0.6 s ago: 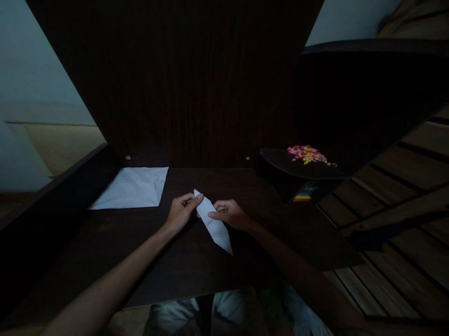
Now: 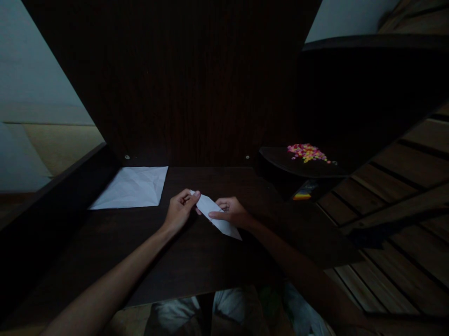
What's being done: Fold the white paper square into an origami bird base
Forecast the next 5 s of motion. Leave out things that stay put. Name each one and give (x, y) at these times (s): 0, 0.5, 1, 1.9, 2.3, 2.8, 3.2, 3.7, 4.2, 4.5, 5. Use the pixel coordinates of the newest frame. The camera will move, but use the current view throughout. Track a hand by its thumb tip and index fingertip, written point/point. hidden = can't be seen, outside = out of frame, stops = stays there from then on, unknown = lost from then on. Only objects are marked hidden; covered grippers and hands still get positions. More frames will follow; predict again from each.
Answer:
folded white origami paper: (215, 215) (216, 204) (213, 208) (208, 214) (207, 213) (208, 212) (207, 213) (206, 213) (205, 212) (207, 208) (208, 209)
left hand: (202, 194)/(200, 200) (213, 210)/(206, 192) (211, 206)/(204, 194) (207, 210)/(206, 214) (207, 209)/(204, 211) (206, 204)/(204, 198) (206, 206)/(208, 206) (206, 208)/(209, 205) (206, 207)/(207, 202) (202, 209)/(209, 204) (209, 216)/(215, 208)
right hand: (209, 217)/(213, 213) (213, 201)/(213, 208) (212, 203)/(214, 215) (211, 210)/(214, 212) (211, 210)/(216, 210) (212, 211)/(213, 195) (211, 211)/(211, 210) (214, 214)/(209, 210) (213, 210)/(208, 197) (217, 208)/(213, 195) (223, 210)/(216, 206)

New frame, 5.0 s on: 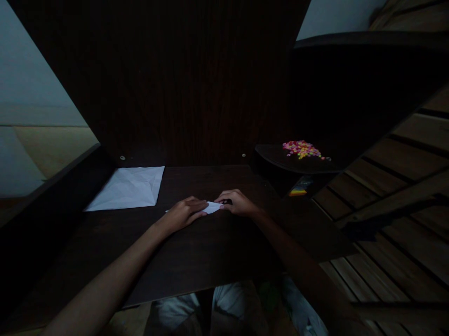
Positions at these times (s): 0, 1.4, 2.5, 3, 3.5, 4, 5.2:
left hand: (206, 215)/(212, 207) (207, 213)/(209, 207) (201, 211)/(209, 204) (201, 211)/(204, 203) (201, 216)/(205, 207) (201, 210)/(206, 207) (203, 197)/(204, 198)
right hand: (220, 208)/(213, 204) (220, 208)/(217, 207) (208, 214)/(217, 209) (208, 213)/(218, 208) (211, 214)/(219, 208) (210, 212)/(208, 202) (209, 199)/(212, 199)

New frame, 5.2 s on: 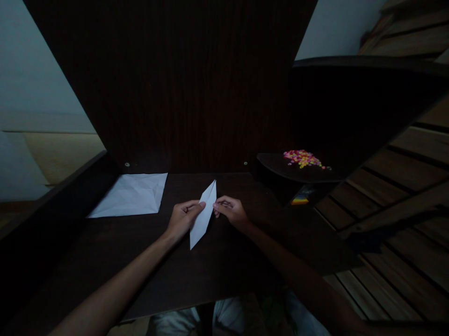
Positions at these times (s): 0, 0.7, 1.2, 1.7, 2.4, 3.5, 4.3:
folded white origami paper: (203, 215) (206, 217) (208, 216) (211, 212) (209, 204) (209, 200) (211, 203)
left hand: (206, 205)/(207, 206) (207, 205)/(209, 210) (204, 205)/(203, 206) (208, 217)/(209, 203) (210, 215)/(210, 208) (210, 212)/(203, 192) (210, 211)/(208, 206)

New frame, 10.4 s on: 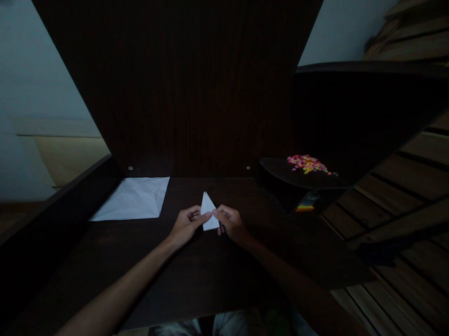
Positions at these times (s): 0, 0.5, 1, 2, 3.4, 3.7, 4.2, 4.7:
folded white origami paper: (208, 213) (212, 222) (210, 227) (212, 212) (215, 202) (215, 203) (213, 202) (212, 196)
left hand: (213, 215)/(210, 217) (217, 225)/(209, 228) (217, 226)/(209, 228) (212, 213)/(213, 211) (204, 207)/(207, 217) (204, 210)/(207, 202) (208, 213)/(204, 206) (208, 212)/(204, 205)
right hand: (213, 211)/(216, 221) (213, 213)/(215, 220) (214, 210)/(218, 220) (222, 201)/(220, 213) (208, 214)/(208, 218) (213, 212)/(214, 218) (212, 215)/(216, 221) (216, 208)/(219, 200)

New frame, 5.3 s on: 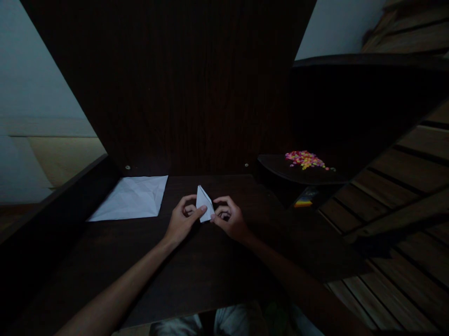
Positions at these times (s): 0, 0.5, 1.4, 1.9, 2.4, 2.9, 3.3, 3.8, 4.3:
folded white origami paper: (204, 204) (203, 205) (201, 204) (201, 206) (202, 216) (204, 213) (203, 213) (201, 208) (204, 205)
left hand: (206, 208)/(201, 200) (208, 207)/(207, 208) (206, 210)/(208, 207) (207, 215)/(204, 207) (204, 219)/(203, 209) (205, 216)/(207, 211) (204, 215)/(206, 213) (206, 214)/(206, 211) (202, 211)/(190, 197)
right hand: (212, 216)/(215, 204) (209, 216)/(212, 207) (214, 218)/(205, 207) (214, 213)/(213, 207) (213, 220)/(211, 221) (215, 217)/(211, 212) (215, 216)/(212, 206) (210, 219)/(210, 207) (214, 213)/(214, 204)

